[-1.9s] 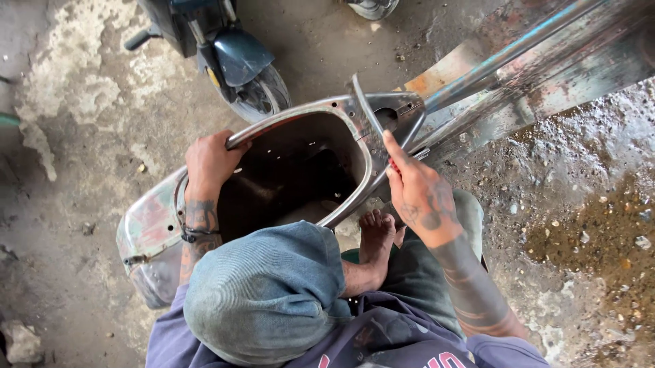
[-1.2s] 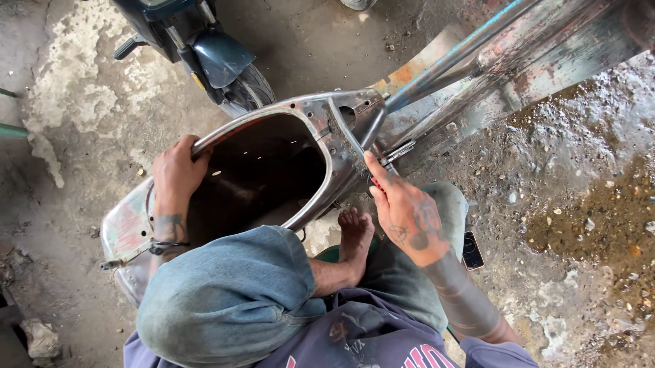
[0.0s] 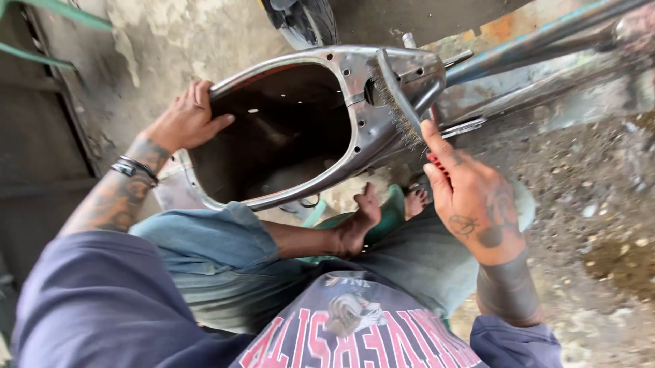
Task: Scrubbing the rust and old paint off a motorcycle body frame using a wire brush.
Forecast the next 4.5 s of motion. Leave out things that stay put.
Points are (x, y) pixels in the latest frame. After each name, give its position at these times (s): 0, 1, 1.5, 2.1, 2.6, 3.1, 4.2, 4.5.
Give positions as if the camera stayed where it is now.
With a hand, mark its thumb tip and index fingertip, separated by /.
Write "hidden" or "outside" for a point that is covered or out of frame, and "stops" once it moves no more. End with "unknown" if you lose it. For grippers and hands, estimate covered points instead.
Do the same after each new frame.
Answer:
wire brush with red handle: (416, 121) (379, 150) (392, 152) (371, 134) (341, 178) (348, 172) (350, 143) (307, 128)
left hand: (230, 119)/(208, 84) (234, 115)/(208, 91) (236, 113)/(211, 87) (234, 112)/(207, 82) (226, 120)/(199, 90) (259, 202)/(244, 202) (259, 203)/(246, 208) (260, 202)/(245, 209)
right hand: (426, 166)/(423, 122) (390, 188)/(386, 141) (393, 198)/(391, 157) (376, 192)/(368, 152) (357, 217)/(344, 183) (371, 210)/(359, 181) (373, 176)/(364, 141) (330, 163)/(315, 133)

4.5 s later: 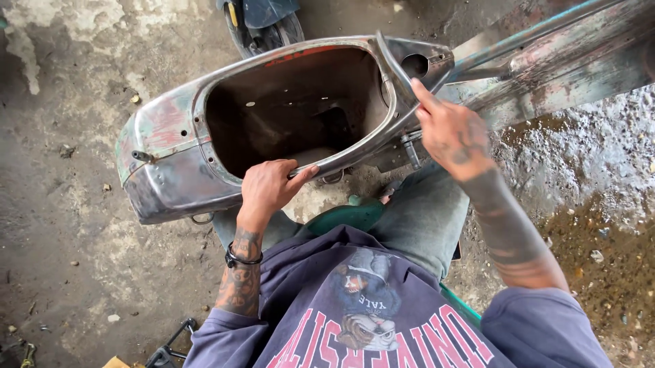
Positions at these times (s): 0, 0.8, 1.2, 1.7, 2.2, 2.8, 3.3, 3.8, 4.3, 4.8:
wire brush with red handle: (405, 80) (406, 73) (414, 108) (425, 123) (400, 59) (392, 67) (425, 111) (436, 116) (413, 55) (404, 53)
left hand: (317, 170)/(288, 185) (317, 171)/(290, 182) (325, 180)/(304, 175) (327, 179)/(305, 173) (327, 180)/(308, 173) (328, 179)/(307, 174) (331, 117)/(314, 101) (329, 66)/(314, 42) (326, 65)/(315, 39) (328, 53)/(314, 40)
right hand: (422, 111)/(415, 83) (421, 104)/(417, 73) (436, 142)/(426, 108) (442, 154)/(436, 118) (413, 93)/(408, 58) (411, 92)/(405, 62) (439, 144)/(433, 106) (447, 152)/(446, 113) (421, 97)/(420, 58) (413, 91)/(413, 52)

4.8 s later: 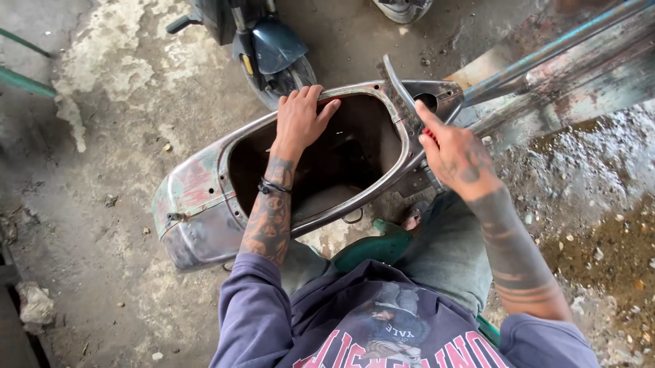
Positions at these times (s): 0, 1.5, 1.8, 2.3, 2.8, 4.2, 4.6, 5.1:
wire brush with red handle: (411, 103) (425, 117) (438, 147) (446, 155) (422, 107) (409, 118) (416, 131) (437, 165)
left hand: (336, 102)/(321, 90) (337, 100)/(323, 85) (339, 102)/(322, 87) (339, 106)/(324, 85) (334, 105)/(320, 84) (333, 114)/(317, 92) stops
right hand: (424, 138)/(420, 102) (438, 159)/(436, 120) (447, 184)/(450, 145) (453, 191)/(455, 156) (431, 145)/(432, 109) (423, 153)/(418, 114) (427, 165)/(423, 127) (450, 198)/(445, 158)

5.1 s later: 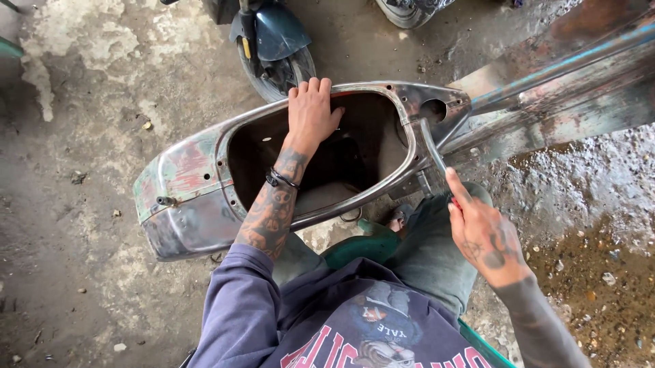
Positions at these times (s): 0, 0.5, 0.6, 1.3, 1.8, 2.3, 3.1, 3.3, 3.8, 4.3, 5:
wire brush with red handle: (442, 169) (434, 159) (439, 169) (442, 173) (433, 149) (420, 114) (426, 127) (447, 171) (424, 117) (434, 128) (439, 148)
right hand: (450, 202)/(450, 162) (445, 197)/(443, 155) (449, 207)/(447, 164) (454, 214)/(451, 172) (445, 187)/(441, 145) (428, 155)/(432, 112) (438, 170)/(437, 126) (459, 208)/(456, 163) (434, 160)/(438, 115) (441, 169)/(443, 127) (446, 186)/(448, 147)

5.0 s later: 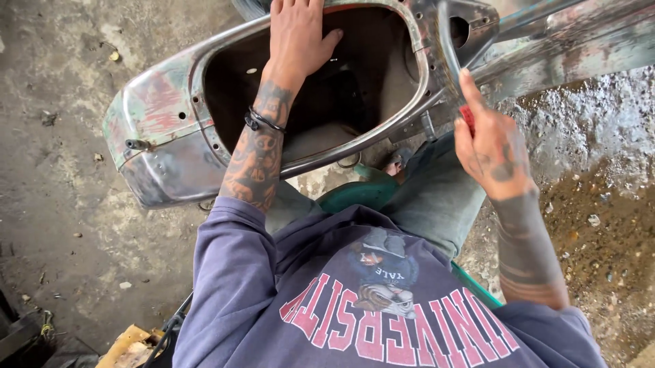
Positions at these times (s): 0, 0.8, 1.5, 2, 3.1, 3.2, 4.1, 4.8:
wire brush with red handle: (456, 72) (443, 54) (439, 61) (459, 107) (436, 15) (440, 37) (459, 87) (442, 47)
right hand: (459, 119)/(468, 70) (445, 101)/(453, 47) (443, 108)/(450, 56) (466, 150)/(475, 97) (441, 69)/(447, 6) (450, 90)/(454, 31) (464, 126)/(470, 73) (448, 95)/(455, 35)

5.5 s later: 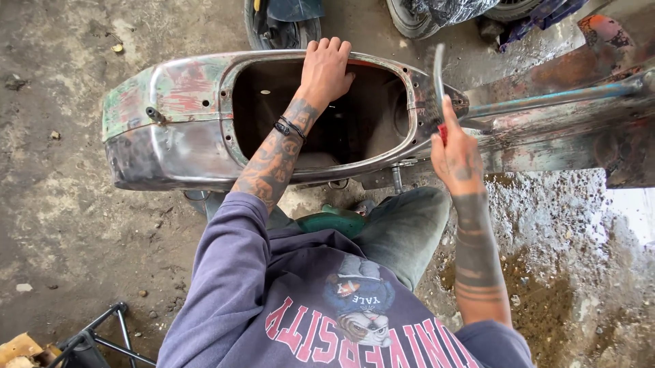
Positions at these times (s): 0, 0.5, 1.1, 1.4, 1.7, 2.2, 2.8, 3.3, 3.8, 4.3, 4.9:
wire brush with red handle: (441, 99) (435, 122) (440, 155) (425, 100) (441, 158) (425, 100) (429, 114) (448, 171) (431, 103) (440, 141) (446, 168)
right hand: (437, 133)/(450, 94) (436, 158)/(445, 120) (443, 189)/(451, 148) (427, 140)/(436, 95) (443, 191)/(452, 150) (427, 139)/(434, 98) (432, 153)/(439, 113) (449, 204)/(459, 166) (434, 145)/(441, 103) (442, 177)/(450, 139) (451, 200)/(457, 162)

